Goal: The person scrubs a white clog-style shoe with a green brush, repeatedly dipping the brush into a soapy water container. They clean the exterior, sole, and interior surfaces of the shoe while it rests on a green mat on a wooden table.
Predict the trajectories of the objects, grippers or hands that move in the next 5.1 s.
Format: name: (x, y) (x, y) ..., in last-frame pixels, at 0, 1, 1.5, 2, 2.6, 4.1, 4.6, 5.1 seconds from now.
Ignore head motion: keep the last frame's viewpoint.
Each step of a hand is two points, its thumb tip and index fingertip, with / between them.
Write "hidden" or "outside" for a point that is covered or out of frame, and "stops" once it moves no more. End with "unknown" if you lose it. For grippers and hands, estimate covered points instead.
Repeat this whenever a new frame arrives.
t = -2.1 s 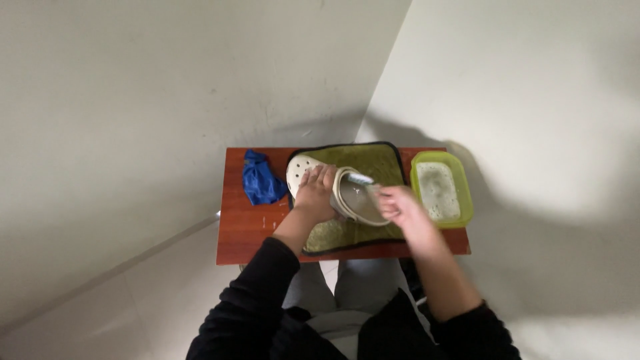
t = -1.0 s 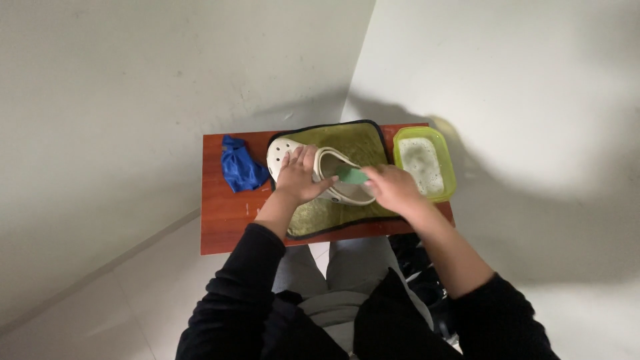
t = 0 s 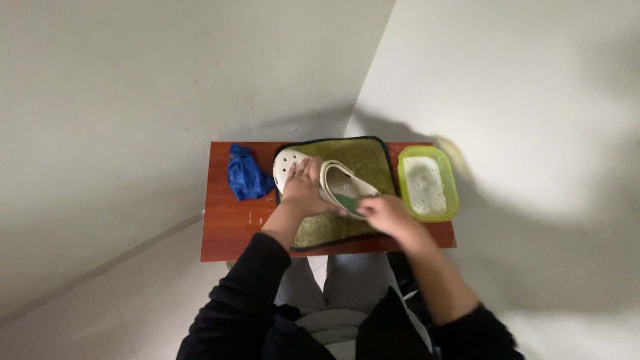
green scrub brush: (355, 207) (364, 205) (367, 198) (350, 205) (345, 198) hidden hidden hidden
left hand: (348, 215)/(319, 160) (339, 204)/(315, 160) (338, 209)/(314, 161) (340, 219)/(316, 168) (323, 220)/(296, 173) (321, 217)/(299, 175) stops
right hand: (360, 214)/(359, 215) (376, 210)/(373, 208) (375, 207)/(375, 207) (353, 207)/(351, 208) (343, 208)/(343, 212) (334, 189)/(336, 191) (325, 193)/(331, 189) (323, 195)/(330, 180)

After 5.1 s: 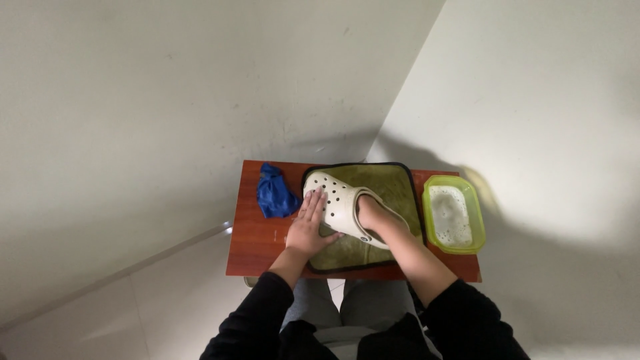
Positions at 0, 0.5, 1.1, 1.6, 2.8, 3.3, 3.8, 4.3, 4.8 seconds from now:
left hand: (343, 237)/(325, 194) (343, 237)/(325, 193) (343, 236)/(322, 197) (347, 237)/(331, 189) (340, 234)/(348, 186) stops
right hand: (345, 214)/(353, 200) (347, 214)/(355, 198) (356, 222)/(357, 220) (365, 229)/(368, 229) (366, 206)/(369, 205) (366, 208)/(370, 206) (368, 205)/(373, 207) (371, 203)/(376, 202) (371, 208)/(378, 210)

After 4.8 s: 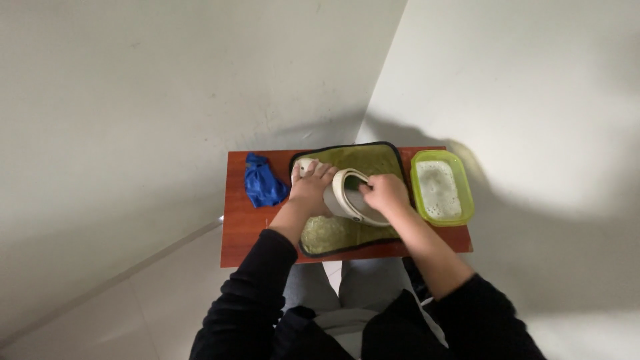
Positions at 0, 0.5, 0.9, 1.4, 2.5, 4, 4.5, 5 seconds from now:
white clog shoe: (342, 193) (341, 192) (341, 193) (339, 192) (342, 189) (335, 185) (335, 187) (347, 172)
green scrub brush: (359, 185) (366, 189) (383, 202) (374, 212) (395, 206) (452, 200) (449, 199) (445, 195)
left hand: (332, 217)/(336, 168) (331, 217)/(335, 168) (330, 218)/(334, 168) (333, 218)/(333, 167) (336, 214)/(332, 164) (393, 222)/(388, 191) (388, 212)/(393, 204) (339, 224)/(354, 203)
right hand: (360, 189)/(367, 190) (369, 196)/(378, 198) (383, 209)/(394, 212) (378, 216)/(389, 225) (403, 208)/(414, 218) (451, 213)/(458, 209) (448, 210)/(457, 206) (441, 209)/(451, 206)

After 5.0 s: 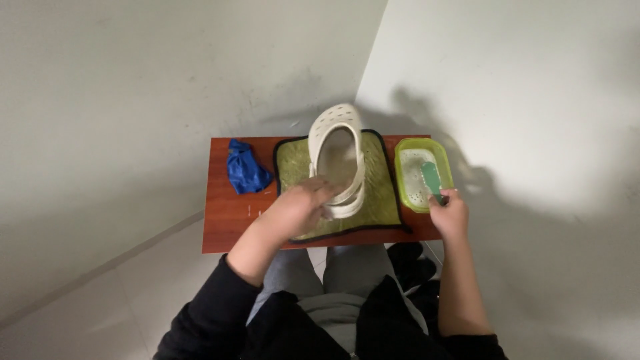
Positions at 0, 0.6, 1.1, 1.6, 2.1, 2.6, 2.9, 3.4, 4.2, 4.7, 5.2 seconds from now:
white clog shoe: (336, 158) (338, 179) (340, 183) (341, 184) (341, 183) (343, 183) (341, 182) (337, 178) stops
green scrub brush: (435, 185) (435, 185) (435, 180) (435, 179) (384, 182) (358, 193) (373, 193) (362, 180) (357, 171) (368, 167) (371, 169)
left hand: (328, 210)/(343, 189) (304, 211)/(305, 211) (320, 231)/(320, 206) (365, 197)/(346, 200) (346, 186)/(341, 188) (343, 187)/(343, 185) (343, 186)/(344, 185) (351, 191)/(346, 186) (344, 203)/(346, 193) stops
right hand: (430, 199)/(441, 196) (431, 198)/(441, 196) (431, 193)/(433, 195) (429, 191)/(434, 192) (385, 197)/(389, 188) (360, 209)/(359, 198) (373, 212)/(373, 209) (362, 203)/(361, 197) (363, 181)/(360, 183) (375, 181)/(372, 179) (375, 186)/(373, 183)

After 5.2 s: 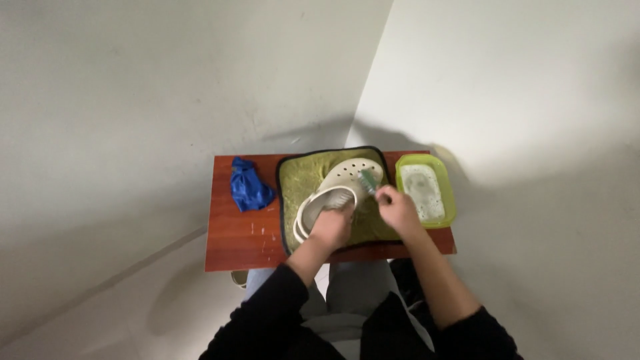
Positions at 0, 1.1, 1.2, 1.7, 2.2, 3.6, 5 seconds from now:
green scrub brush: (374, 187) (357, 183) (356, 183) (354, 183) (378, 184) (400, 191) (356, 206)
left hand: (350, 218)/(353, 207) (335, 222)/(345, 213) (334, 222)/(345, 213) (336, 219)/(348, 212) (340, 219)/(346, 210) (337, 212)/(342, 200) (335, 197)/(325, 188)
right hand: (378, 204)/(376, 201) (365, 198)/(361, 191) (367, 201)/(359, 195) (363, 194)/(356, 190) (382, 203)/(381, 201) (394, 207)/(396, 206) (362, 229)/(361, 223)

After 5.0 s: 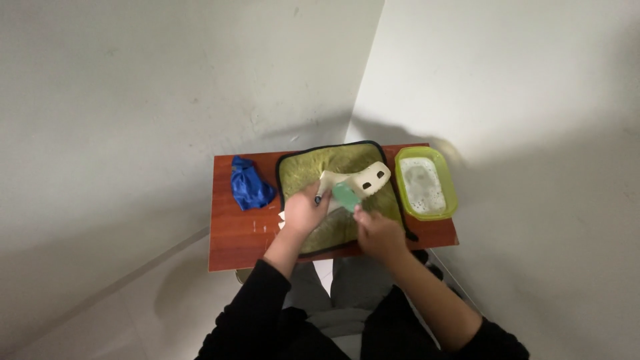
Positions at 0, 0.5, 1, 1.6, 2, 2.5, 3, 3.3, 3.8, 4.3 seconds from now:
green scrub brush: (352, 202) (385, 181) (374, 190) (361, 203) (387, 185) (359, 209) (372, 196) (366, 196) (386, 180) (358, 198)
right hand: (360, 224)/(358, 219) (382, 203)/(380, 199) (378, 210)/(374, 207) (367, 221)/(362, 215) (387, 202)/(385, 202) (368, 227)/(361, 224) (377, 213)/(376, 212) (377, 209)/(376, 210) (385, 193)/(387, 196) (364, 212)/(362, 214)

